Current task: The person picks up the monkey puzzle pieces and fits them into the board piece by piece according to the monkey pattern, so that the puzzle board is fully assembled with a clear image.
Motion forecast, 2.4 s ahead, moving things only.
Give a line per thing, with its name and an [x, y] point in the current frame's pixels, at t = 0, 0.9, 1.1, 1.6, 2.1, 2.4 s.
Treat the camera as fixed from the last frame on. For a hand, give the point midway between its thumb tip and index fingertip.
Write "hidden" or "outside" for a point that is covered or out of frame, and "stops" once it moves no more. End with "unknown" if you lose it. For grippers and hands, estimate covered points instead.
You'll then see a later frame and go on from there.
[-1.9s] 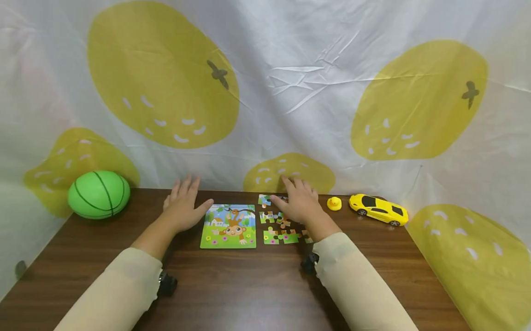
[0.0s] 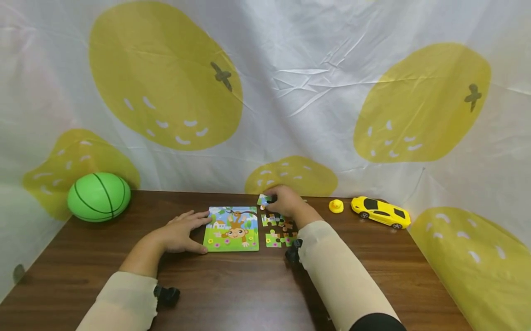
blue sky corner puzzle piece: [265, 200] [226, 208] [221, 211] [218, 212] stops
right hand: [267, 198] [230, 207] [229, 209] [225, 211] stops

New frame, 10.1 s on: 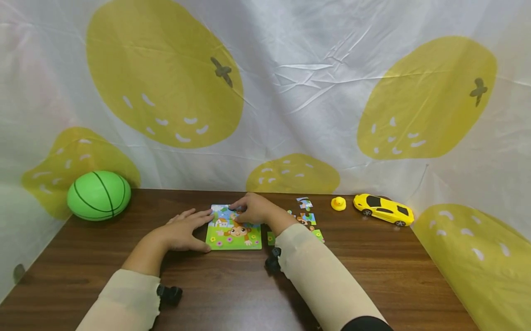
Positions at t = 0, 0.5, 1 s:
right hand: [237, 211] [238, 209] [267, 195]

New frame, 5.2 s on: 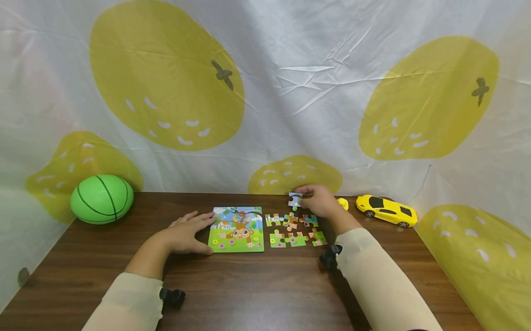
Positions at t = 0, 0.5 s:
blue corner puzzle piece with branch: [295, 200] [276, 203]
right hand: [297, 195] [279, 197]

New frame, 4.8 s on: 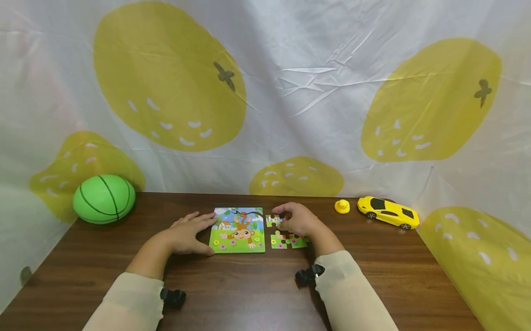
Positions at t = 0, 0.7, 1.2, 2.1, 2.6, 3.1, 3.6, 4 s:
edge puzzle piece with white house: [274, 221] [275, 219] [275, 218] [243, 219] [224, 223] stops
right hand: [277, 217] [277, 216] [277, 215] [246, 215] [232, 219] [231, 222] stops

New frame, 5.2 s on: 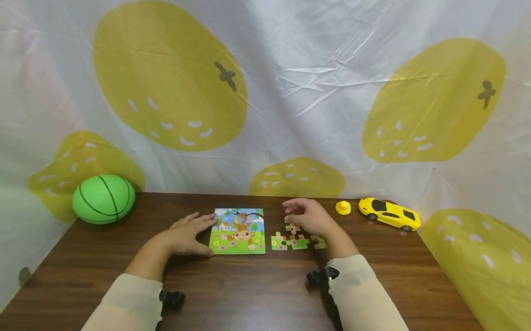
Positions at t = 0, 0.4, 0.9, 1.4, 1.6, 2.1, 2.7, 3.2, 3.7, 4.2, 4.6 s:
puzzle piece with monkey face: [292, 226] [292, 226] [293, 224] [293, 224] [293, 224] [294, 223] [274, 219] [252, 225] [240, 227] stops
right hand: [286, 209] [297, 211] [297, 219] [294, 220] [294, 220] [296, 217] [278, 214] [253, 218] [243, 223] stops

